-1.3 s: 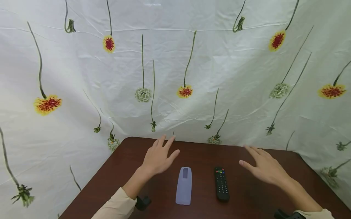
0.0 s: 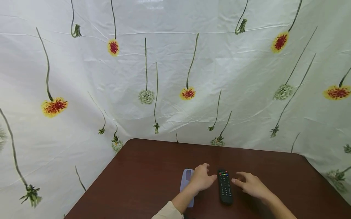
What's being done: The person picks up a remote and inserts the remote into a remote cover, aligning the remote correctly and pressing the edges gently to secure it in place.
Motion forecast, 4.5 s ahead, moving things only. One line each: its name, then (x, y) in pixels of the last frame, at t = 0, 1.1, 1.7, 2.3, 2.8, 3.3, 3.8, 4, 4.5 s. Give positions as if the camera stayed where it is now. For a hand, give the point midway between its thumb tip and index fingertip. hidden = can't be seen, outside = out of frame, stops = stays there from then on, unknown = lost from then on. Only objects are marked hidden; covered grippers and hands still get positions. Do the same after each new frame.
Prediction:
black remote control: (225, 186) (225, 186) (224, 181) (221, 172) (218, 167) (217, 164) (215, 162) (213, 161) (212, 159)
left hand: (206, 170) (214, 179) (213, 174) (210, 166) (207, 162) (206, 158) (203, 156) stops
right hand: (226, 175) (220, 180) (220, 175) (216, 167) (214, 164) (213, 160) (211, 158) (210, 157) (208, 156)

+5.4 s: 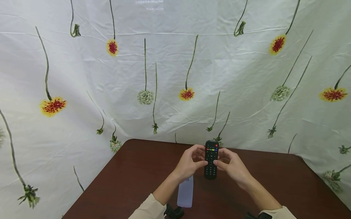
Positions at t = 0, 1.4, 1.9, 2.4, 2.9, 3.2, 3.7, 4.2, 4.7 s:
left hand: (201, 156) (201, 160) (201, 161) (202, 159) (196, 158) (201, 163) stops

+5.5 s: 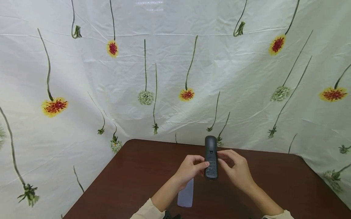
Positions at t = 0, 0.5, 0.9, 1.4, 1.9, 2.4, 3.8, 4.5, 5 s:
black remote control: (211, 157) (212, 156) (209, 157) (207, 157) (206, 157) (206, 156) (199, 155) (196, 158) (195, 160)
left hand: (202, 164) (203, 164) (201, 164) (198, 165) (198, 164) (196, 163) (180, 161) (178, 166) (178, 171)
right hand: (210, 156) (206, 154) (204, 155) (201, 157) (200, 157) (200, 157) (193, 157) (189, 159) (188, 160)

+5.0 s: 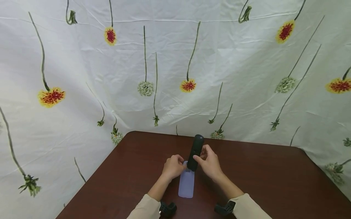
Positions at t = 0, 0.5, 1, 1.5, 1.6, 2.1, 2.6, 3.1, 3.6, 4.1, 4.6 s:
black remote control: (196, 153) (195, 153) (196, 154) (197, 156) (197, 156) (195, 158) (195, 158) (197, 155) (202, 147) (207, 142) (212, 139)
translucent lavender remote cover: (187, 179) (187, 179) (187, 179) (186, 179) (186, 179) (187, 179) (187, 180) (188, 180) (188, 170) (193, 167) (197, 165)
left hand: (178, 164) (178, 164) (177, 164) (177, 163) (177, 163) (177, 164) (176, 164) (179, 161) (181, 151) (186, 148) (190, 148)
right hand: (189, 153) (189, 154) (188, 152) (189, 152) (188, 153) (186, 157) (185, 156) (189, 153) (193, 147) (198, 142) (202, 140)

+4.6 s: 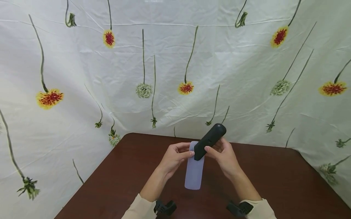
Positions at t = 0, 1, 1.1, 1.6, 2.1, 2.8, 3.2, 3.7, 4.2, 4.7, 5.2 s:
black remote control: (209, 141) (209, 140) (208, 139) (201, 131) (203, 131) (202, 129) (204, 132) (204, 131) (207, 135) (205, 136) (204, 138)
translucent lavender remote cover: (195, 166) (192, 166) (195, 166) (191, 160) (191, 161) (195, 159) (196, 161) (195, 161) (194, 162) stops
left hand: (187, 149) (187, 148) (187, 148) (182, 143) (184, 144) (184, 142) (185, 144) (185, 143) (187, 145) stops
right hand: (199, 141) (198, 140) (198, 139) (189, 151) (187, 155) (192, 152) (193, 149) (198, 141) (198, 139) (195, 141) (194, 142)

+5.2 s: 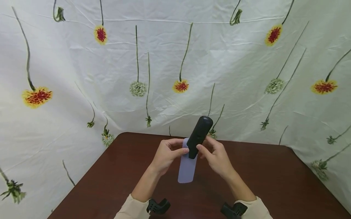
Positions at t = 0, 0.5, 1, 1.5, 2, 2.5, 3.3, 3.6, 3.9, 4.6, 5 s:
black remote control: (199, 137) (191, 130) (196, 132) (197, 131) (197, 131) (198, 133) (199, 134) (198, 134) (195, 135) (193, 137) (192, 138)
right hand: (190, 141) (186, 150) (189, 152) (190, 148) (189, 144) (189, 144) (191, 141) (191, 138) (189, 139) (188, 142) (187, 142)

